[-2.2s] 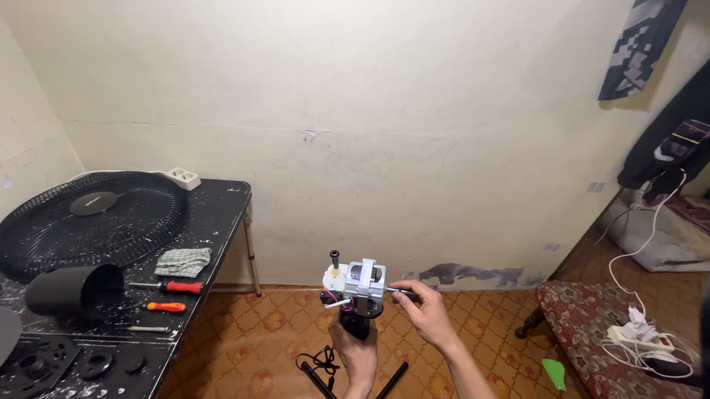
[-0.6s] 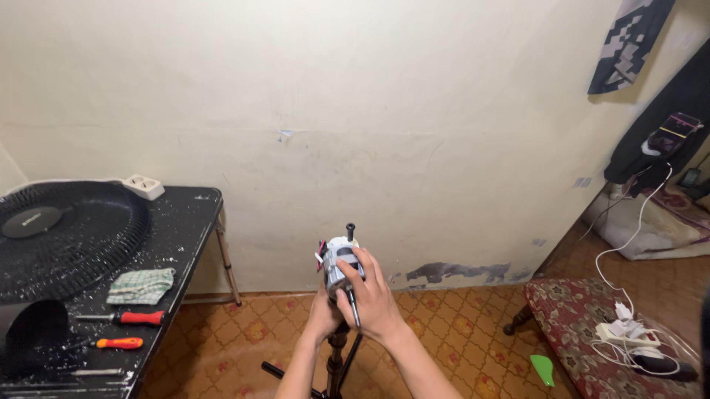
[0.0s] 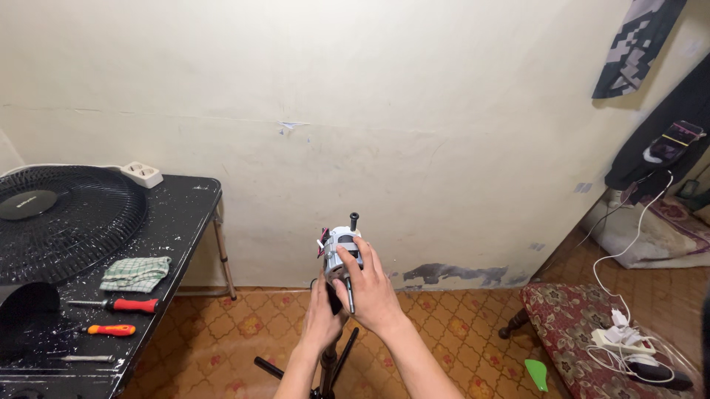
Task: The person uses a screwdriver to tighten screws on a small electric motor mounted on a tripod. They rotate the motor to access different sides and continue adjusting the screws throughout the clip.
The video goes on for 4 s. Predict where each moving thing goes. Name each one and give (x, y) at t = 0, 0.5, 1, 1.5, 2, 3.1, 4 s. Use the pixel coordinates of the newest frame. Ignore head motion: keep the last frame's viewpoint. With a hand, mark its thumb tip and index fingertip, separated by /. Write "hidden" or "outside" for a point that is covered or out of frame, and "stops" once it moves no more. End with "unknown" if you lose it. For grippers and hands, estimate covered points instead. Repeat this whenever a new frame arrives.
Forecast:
right hand: (337, 284)/(340, 245) (340, 284)/(340, 244) (331, 288)/(338, 245) (331, 275)/(335, 232) (336, 303)/(355, 261) (328, 327)/(343, 302) (344, 330)/(354, 324)

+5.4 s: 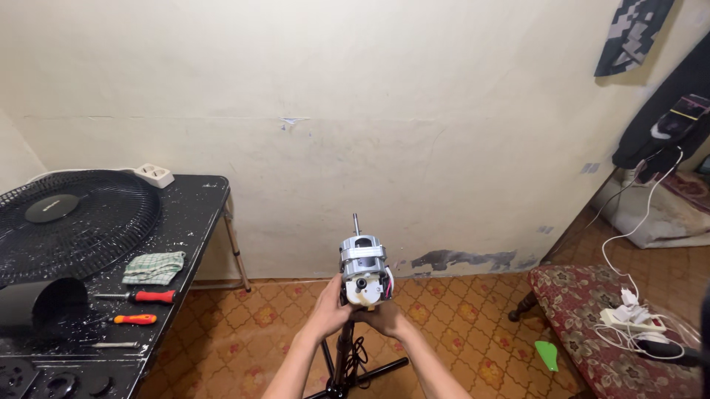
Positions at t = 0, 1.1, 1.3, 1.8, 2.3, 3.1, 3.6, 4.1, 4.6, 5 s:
silver fan motor on black stand: (363, 264) (341, 276) (342, 274) (345, 270) (356, 269) (361, 277) (344, 258) (346, 250) (346, 258) (353, 250)
left hand: (359, 301)/(351, 272) (358, 303)/(350, 295) (362, 305)/(348, 289) (366, 295)/(353, 277) (378, 298)/(361, 273) (378, 308)/(360, 278) (362, 288)/(350, 273) (361, 306)/(344, 250) (359, 297)/(331, 231) (362, 282)/(340, 221)
right hand: (356, 318)/(355, 307) (326, 268)/(330, 248) (325, 258)/(330, 244) (327, 254)/(333, 243) (347, 250)/(345, 235) (358, 288)/(347, 244) (339, 259)/(332, 229) (358, 292)/(365, 259) (327, 311)/(330, 301) (336, 306)/(341, 289)

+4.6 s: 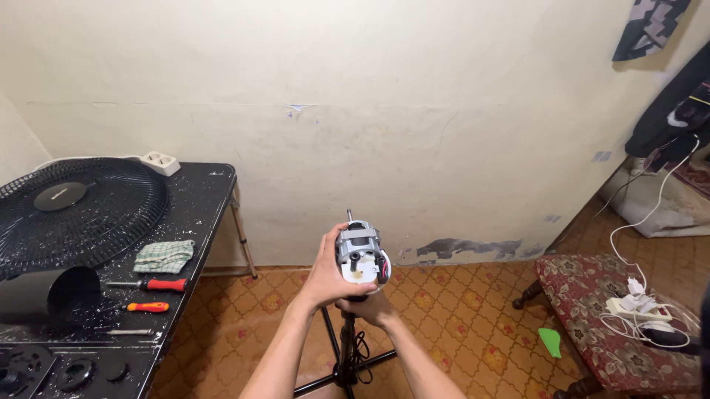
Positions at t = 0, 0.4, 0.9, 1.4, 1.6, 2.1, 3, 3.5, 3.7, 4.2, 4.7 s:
silver fan motor on black stand: (358, 248) (367, 242) (357, 247) (361, 257) (363, 262) (357, 255) (343, 238) (345, 239) (345, 246) (357, 274) (366, 270)
red and black screwdriver: (151, 285) (151, 285) (151, 285) (151, 285) (151, 285) (151, 285) (164, 279) (176, 250) (203, 247) (278, 275) (362, 294)
left hand: (373, 289)/(344, 221) (376, 273)/(353, 212) (367, 285)/(334, 219) (245, 290)/(242, 289) (213, 302)/(211, 295) (173, 291)/(184, 269) (165, 292)/(178, 273) (180, 270)/(204, 246) (222, 266)/(236, 243) (286, 277)/(306, 260) (357, 298)/(387, 281)
right hand: (340, 301)/(342, 291) (348, 296)/(353, 280) (345, 297)/(353, 278) (351, 302)/(375, 280) (357, 305)/(380, 288) (370, 303)/(371, 283) (358, 296)/(358, 280) (355, 295)/(355, 280) (354, 298)/(355, 278) (357, 313)/(357, 284) (412, 278)/(406, 266)

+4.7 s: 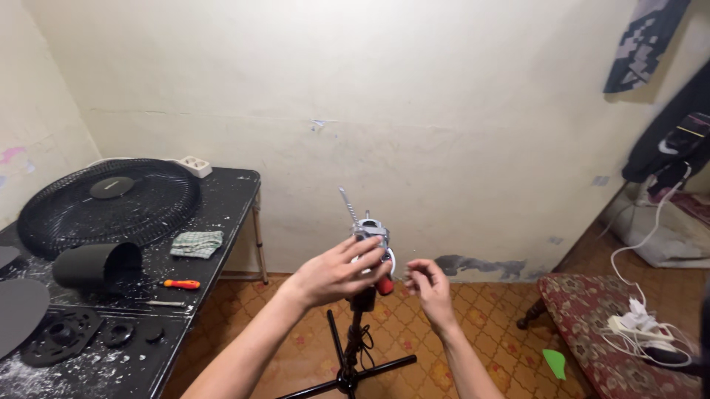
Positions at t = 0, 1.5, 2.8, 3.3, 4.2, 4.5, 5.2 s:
silver fan motor on black stand: (372, 238) (372, 238) (356, 240) (375, 253) (365, 229) (366, 233) (374, 234)
red and black screwdriver: (369, 248) (415, 268) (430, 283) (425, 291) (414, 264) (410, 268) (409, 269)
left hand: (364, 276)/(390, 261) (354, 233)/(364, 222) (373, 279)/(349, 269) (392, 297)/(342, 258) (380, 271)/(359, 254) (378, 279)/(355, 249) (383, 280)/(366, 262)
right hand: (413, 272)/(408, 262) (410, 288)/(402, 270) (424, 306)/(421, 287) (416, 312)/(413, 293) (404, 289)/(405, 269) (401, 294)/(401, 278) (398, 291)/(399, 275)

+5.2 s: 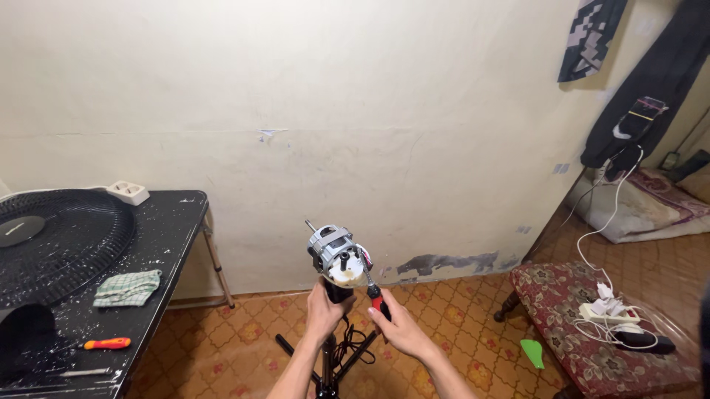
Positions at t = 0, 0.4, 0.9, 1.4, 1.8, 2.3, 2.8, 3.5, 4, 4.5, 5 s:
silver fan motor on black stand: (336, 253) (338, 254) (338, 255) (340, 256) (340, 258) (341, 253) (350, 258) (342, 258) stops
red and black screwdriver: (375, 294) (374, 294) (373, 294) (385, 297) (393, 298) (398, 299) (390, 297) (383, 298) (386, 296) stops
left hand: (353, 297)/(334, 279) (359, 309)/(324, 262) (356, 285)/(331, 238) (356, 284)/(325, 239) (360, 307)/(301, 259) (362, 298)/(340, 278) (371, 309)/(338, 275) (359, 273)/(341, 240) (359, 287)/(339, 242) (356, 287)/(336, 242) (353, 285)/(329, 240)
right hand: (370, 310)/(369, 291) (369, 311)/(370, 290) (368, 311)/(368, 291) (383, 312)/(382, 297) (389, 312)/(387, 304) (392, 312)/(392, 308) (386, 306)/(387, 307) (380, 308)/(386, 308) (384, 307)/(388, 306) (388, 311)/(389, 301) (387, 306)/(387, 291)

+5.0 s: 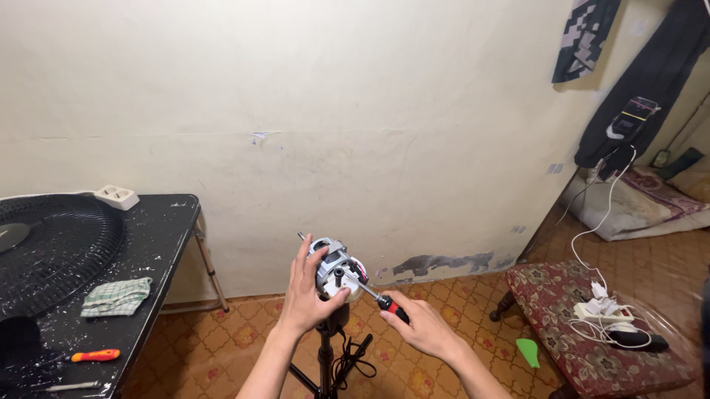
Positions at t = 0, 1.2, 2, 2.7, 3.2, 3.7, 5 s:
silver fan motor on black stand: (333, 266) (336, 294) (334, 319) (335, 301) (328, 265) (331, 264) (334, 256)
red and black screwdriver: (384, 303) (386, 333) (396, 371) (389, 346) (375, 308) stops
left hand: (347, 292)/(322, 247) (357, 337)/(334, 318) (360, 369)/(299, 317) (358, 340)/(333, 315) (351, 301)/(324, 278) (346, 304)/(296, 258) (348, 277)/(336, 247)
right hand: (382, 313)/(382, 297) (384, 348)/(383, 330) (396, 388)/(390, 357) (388, 364)/(384, 336) (372, 320)/(373, 298) stops

